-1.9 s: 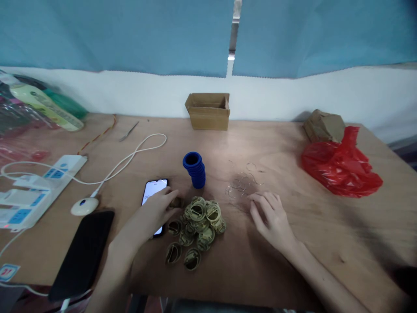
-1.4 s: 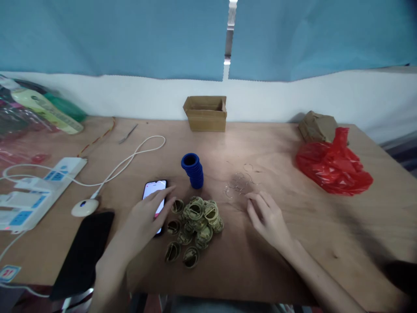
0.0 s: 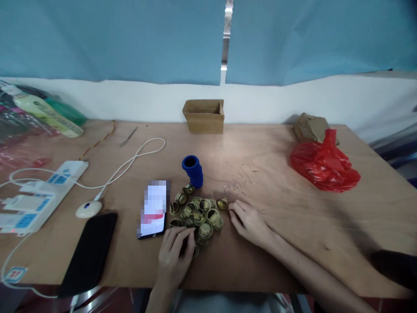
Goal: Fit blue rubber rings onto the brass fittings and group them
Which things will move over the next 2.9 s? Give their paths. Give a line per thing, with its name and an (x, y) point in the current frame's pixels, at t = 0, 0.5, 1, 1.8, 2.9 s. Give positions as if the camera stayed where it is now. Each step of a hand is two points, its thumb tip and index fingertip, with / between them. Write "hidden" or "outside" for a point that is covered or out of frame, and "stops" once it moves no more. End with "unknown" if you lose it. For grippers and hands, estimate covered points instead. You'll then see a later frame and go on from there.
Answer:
stack of blue rubber rings: (194, 171) (194, 171) (194, 171) (203, 170) (223, 163)
left hand: (189, 233)/(194, 232) (190, 233)/(195, 232) (188, 234)/(193, 231) (199, 190)/(198, 175) (196, 190)/(198, 188)

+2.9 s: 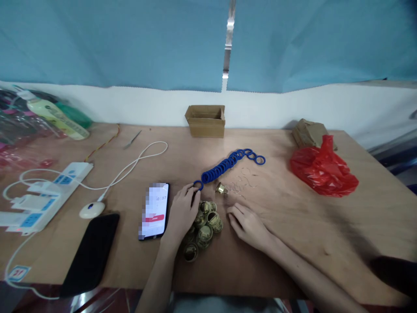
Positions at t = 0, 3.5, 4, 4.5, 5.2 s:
right hand: (231, 215)/(228, 218) (233, 211)/(230, 214) (233, 210)/(231, 214) (233, 210)/(230, 213) (245, 200)/(240, 199)

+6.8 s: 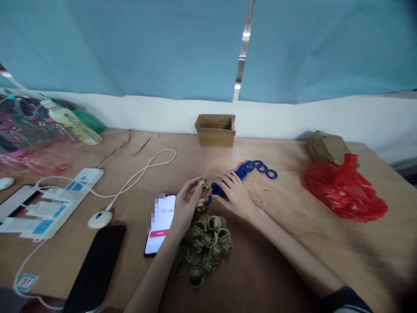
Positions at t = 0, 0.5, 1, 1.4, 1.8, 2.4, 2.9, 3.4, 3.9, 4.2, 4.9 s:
brass fitting: (204, 186) (228, 203) (239, 215) (240, 217) (243, 219) (242, 220) (242, 227) (243, 225) (242, 227) (241, 227) (242, 220)
blue rubber ring: (216, 188) (235, 204) (245, 217) (245, 219) (242, 218) (239, 217) (240, 223) (241, 221) (240, 223) (239, 224) (242, 218)
left hand: (202, 187)/(202, 179) (227, 212)/(227, 197) (236, 222)/(241, 205) (237, 222)/(244, 208) (237, 225)/(242, 206) (233, 220)/(240, 207) (234, 221)/(242, 214) (235, 228)/(243, 212) (236, 234)/(244, 212) (234, 236)/(244, 214) (236, 227)/(244, 209)
right hand: (215, 195)/(214, 183) (232, 216)/(232, 195) (241, 227)/(242, 202) (242, 226)/(243, 204) (241, 230)/(246, 207) (249, 222)/(242, 212) (249, 224)/(243, 218) (250, 222)/(243, 216) (248, 228)/(239, 215) (247, 228)/(238, 216) (250, 223)/(240, 211)

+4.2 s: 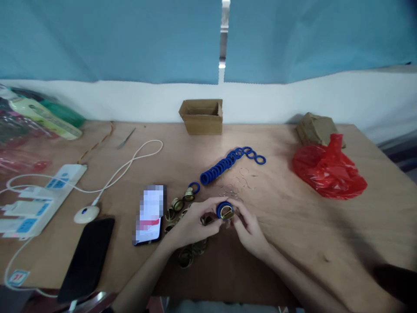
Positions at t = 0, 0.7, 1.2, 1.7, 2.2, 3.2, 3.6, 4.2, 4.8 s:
brass fitting: (226, 212) (228, 206) (226, 207) (225, 212) (225, 213) (204, 205) (204, 200) (205, 200) (208, 204)
left hand: (219, 221)/(229, 200) (221, 212)/(229, 195) (221, 210)/(228, 197) (220, 209)/(225, 205) (219, 206)/(222, 205) (208, 193)/(211, 192) (216, 200)/(215, 193) (216, 201)/(216, 194) (218, 205)/(220, 203)
right hand: (231, 213)/(223, 202) (235, 208)/(226, 197) (234, 207)/(225, 200) (233, 209)/(229, 209) (234, 212)/(228, 212) (226, 202)/(225, 197) (222, 199)/(225, 195) (226, 198)/(226, 201) (235, 204)/(228, 202)

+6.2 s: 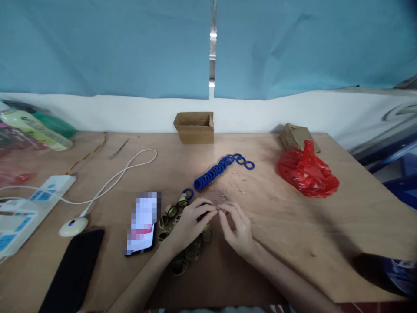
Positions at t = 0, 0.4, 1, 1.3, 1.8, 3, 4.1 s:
brass fitting: (201, 211) (201, 210) (199, 198) (201, 199) (202, 199) (206, 201) (217, 212)
blue rubber ring: hidden hidden (198, 200) (200, 201) (200, 201) (204, 202) (213, 213)
thin wire ring: (217, 209) (221, 198) hidden hidden hidden hidden hidden
left hand: (214, 211)/(218, 214) (211, 206)/(215, 200) (209, 205)/(201, 191) (211, 208)/(204, 191) (210, 207)/(204, 191) (213, 211)/(206, 193) (219, 220)/(220, 204)
right hand: (223, 213)/(217, 210) (228, 204)/(223, 203) (227, 241)/(226, 229) (225, 237)/(226, 231) (223, 214)/(223, 216) (219, 214)/(225, 220) (228, 206)/(228, 215)

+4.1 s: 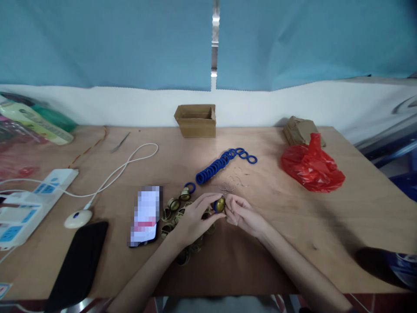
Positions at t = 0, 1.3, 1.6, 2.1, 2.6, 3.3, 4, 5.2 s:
blue rubber ring: (216, 206) (217, 209) (218, 208) (222, 206) (223, 208) (226, 209) (221, 210) (220, 202)
left hand: (222, 214)/(223, 197) (221, 213)/(225, 201) (218, 212)/(224, 202) (222, 215)/(215, 207) (215, 215)/(218, 211) (217, 215)/(226, 209) (220, 215)/(226, 201) (220, 212)/(222, 195)
right hand: (231, 200)/(231, 209) (218, 211)/(225, 214) (218, 214)/(223, 214) (221, 220)/(219, 216) (221, 220)/(222, 221) (225, 214)/(227, 207) (227, 208)/(226, 203) (227, 200)/(226, 208)

